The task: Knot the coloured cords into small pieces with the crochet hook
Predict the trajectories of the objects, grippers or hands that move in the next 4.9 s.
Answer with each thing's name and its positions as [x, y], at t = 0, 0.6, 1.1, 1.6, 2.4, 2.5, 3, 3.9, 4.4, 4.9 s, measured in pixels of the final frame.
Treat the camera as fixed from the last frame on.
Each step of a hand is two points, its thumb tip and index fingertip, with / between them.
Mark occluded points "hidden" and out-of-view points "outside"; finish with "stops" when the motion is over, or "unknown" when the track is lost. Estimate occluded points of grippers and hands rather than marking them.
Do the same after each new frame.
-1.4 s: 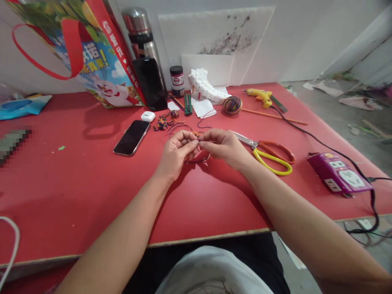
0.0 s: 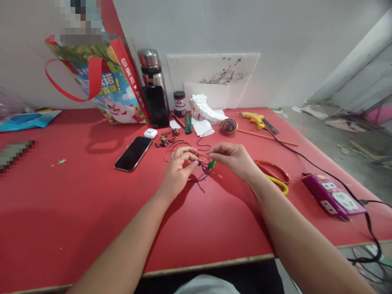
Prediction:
multicoloured cord with knotted end: [200, 162] [205, 167] [203, 162] [197, 156] [200, 156] [201, 156] [196, 165] [200, 158] stops
left hand: [199, 161]/[198, 166] [208, 164]/[207, 173] [204, 160]/[203, 165] [197, 156]/[199, 158] [201, 151]/[206, 166] [202, 150]/[203, 169] [193, 147]/[197, 152] [206, 158]/[202, 152] [201, 158]/[196, 146] [199, 158]/[195, 146]
right hand: [207, 155]/[208, 156] [202, 152]/[205, 152] [215, 139]/[213, 145] [196, 158]/[198, 156] [206, 154]/[206, 152] [204, 156]/[205, 155] [200, 169]/[200, 168] [199, 158]/[202, 158] [200, 158]/[202, 156] [194, 163]/[198, 166]

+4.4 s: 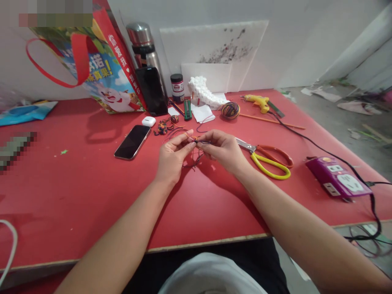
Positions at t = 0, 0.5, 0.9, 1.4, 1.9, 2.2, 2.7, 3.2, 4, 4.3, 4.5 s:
green-handled crochet hook: [210, 148] [210, 148] [210, 148] [207, 149] [214, 142] [221, 135] [204, 144] [204, 152] [224, 141] [219, 142] [219, 143]
multicoloured cord with knotted end: [197, 143] [195, 143] [196, 143] [190, 144] [186, 144] [188, 145] stops
left hand: [199, 143]/[194, 132] [196, 143]/[192, 131] [197, 142]/[194, 131] [187, 139]/[182, 131] [183, 139]/[179, 132] [186, 141]/[183, 135] [196, 145]/[192, 140] [191, 143]/[186, 139] stops
right hand: [197, 143]/[200, 141] [191, 148]/[196, 152] [193, 154]/[188, 159] [218, 147]/[211, 147] [219, 147]/[215, 148] [222, 134]/[228, 135] [207, 143]/[205, 144] [210, 139]/[208, 148] [228, 129]/[225, 137] [213, 151]/[218, 158] [212, 154]/[216, 160]

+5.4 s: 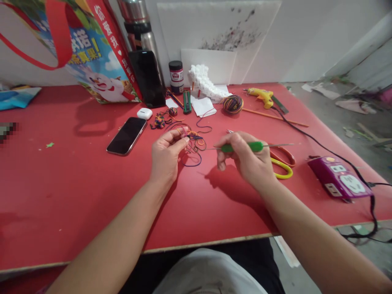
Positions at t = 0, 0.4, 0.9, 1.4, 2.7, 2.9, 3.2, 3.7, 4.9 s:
green-handled crochet hook: [243, 147] [233, 152] [228, 151] [224, 149] [220, 153] [222, 154] [231, 147] [230, 148] [216, 156]
multicoloured cord with knotted end: [192, 141] [194, 142] [197, 143] [203, 146] [203, 141] [202, 142] [205, 142] [205, 140] [200, 145]
left hand: [193, 138]/[187, 131] [196, 141]/[191, 128] [201, 144]/[195, 126] [207, 147]/[184, 115] [210, 151]/[185, 114] [208, 151]/[187, 116] [216, 162]/[206, 124] [209, 170]/[209, 125] [200, 145]/[202, 138]
right hand: [231, 135]/[217, 150] [216, 142]/[208, 146] [215, 143]/[211, 134] [212, 141]/[205, 134] [205, 145]/[204, 148] [208, 144]/[210, 148] [212, 135]/[215, 142] [208, 137]/[209, 146] [202, 149]/[206, 153]

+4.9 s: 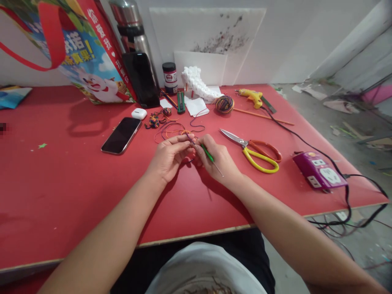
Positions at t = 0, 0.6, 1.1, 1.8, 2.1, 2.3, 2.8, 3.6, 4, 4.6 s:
green-handled crochet hook: [208, 154] [215, 149] [215, 147] [221, 146] [218, 151] [219, 153] [217, 155] [216, 148] [220, 147] [222, 151]
multicoloured cord with knotted end: [192, 143] [197, 144] [197, 141] [200, 141] [198, 141] [199, 141] [196, 142] [194, 141] [195, 142] [192, 140]
left hand: [192, 143]/[194, 137] [204, 146]/[200, 142] [202, 148]/[200, 131] [207, 148]/[203, 130] [204, 145]/[199, 129] [202, 142]/[199, 130] [205, 147]/[195, 124] [201, 143]/[193, 124] [200, 144]/[193, 123] [200, 142]/[189, 124]
right hand: [194, 147]/[198, 151] [199, 141]/[202, 148] [195, 139]/[199, 147] [201, 132]/[200, 140] [202, 136]/[197, 135] [202, 140]/[197, 136] [201, 146]/[202, 139] [203, 142]/[198, 138] stops

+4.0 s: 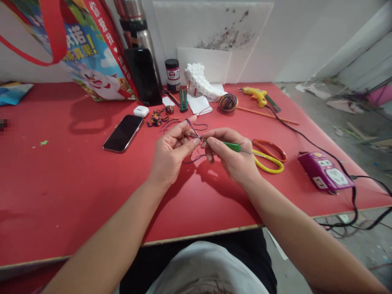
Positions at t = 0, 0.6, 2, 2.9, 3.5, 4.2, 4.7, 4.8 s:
green-handled crochet hook: [225, 145] [227, 150] [239, 144] [232, 141] [219, 152] [240, 145] [243, 143] [238, 143]
multicoloured cord with knotted end: [200, 140] [196, 138] [196, 142] [198, 140] [201, 141] [195, 145] [198, 149] [201, 148]
left hand: [205, 143]/[198, 121] [204, 140]/[193, 122] [202, 145]/[199, 124] [206, 144]/[200, 124] [208, 142]/[201, 126] [198, 148]/[201, 130] [202, 154]/[205, 138] [205, 154]/[206, 138]
right hand: [207, 139]/[205, 137] [208, 140]/[204, 139] [220, 141]/[219, 141] [218, 134]/[216, 138] [205, 144]/[205, 142] [222, 139]/[220, 142] [227, 138]/[228, 144] [223, 138]/[224, 143]

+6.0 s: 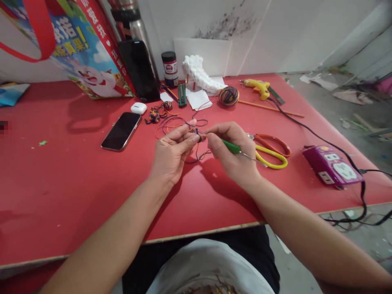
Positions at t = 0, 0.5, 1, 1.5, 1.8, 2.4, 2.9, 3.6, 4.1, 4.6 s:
green-handled crochet hook: [226, 145] [227, 145] [236, 143] [234, 137] [236, 134] [232, 139] [220, 150] [234, 144] [235, 141] [235, 137]
multicoloured cord with knotted end: [198, 136] [188, 137] [186, 144] [197, 140] [198, 137] [197, 139] [197, 141] [183, 145] [184, 147] [195, 145]
left hand: [205, 136]/[197, 124] [191, 136]/[193, 123] [183, 142]/[194, 133] [201, 143]/[201, 129] [199, 140]/[202, 128] [204, 135]/[198, 122] [202, 136]/[197, 126] [184, 141]/[190, 131] [185, 144]/[192, 133] [200, 145]/[200, 127]
right hand: [207, 135]/[206, 136] [209, 140]/[207, 137] [216, 138]/[215, 140] [219, 131]/[219, 136] [222, 126]/[222, 134] [215, 129]/[216, 136] [204, 143]/[202, 138] [214, 140]/[213, 142] [216, 137]/[217, 142] [219, 130]/[220, 137]

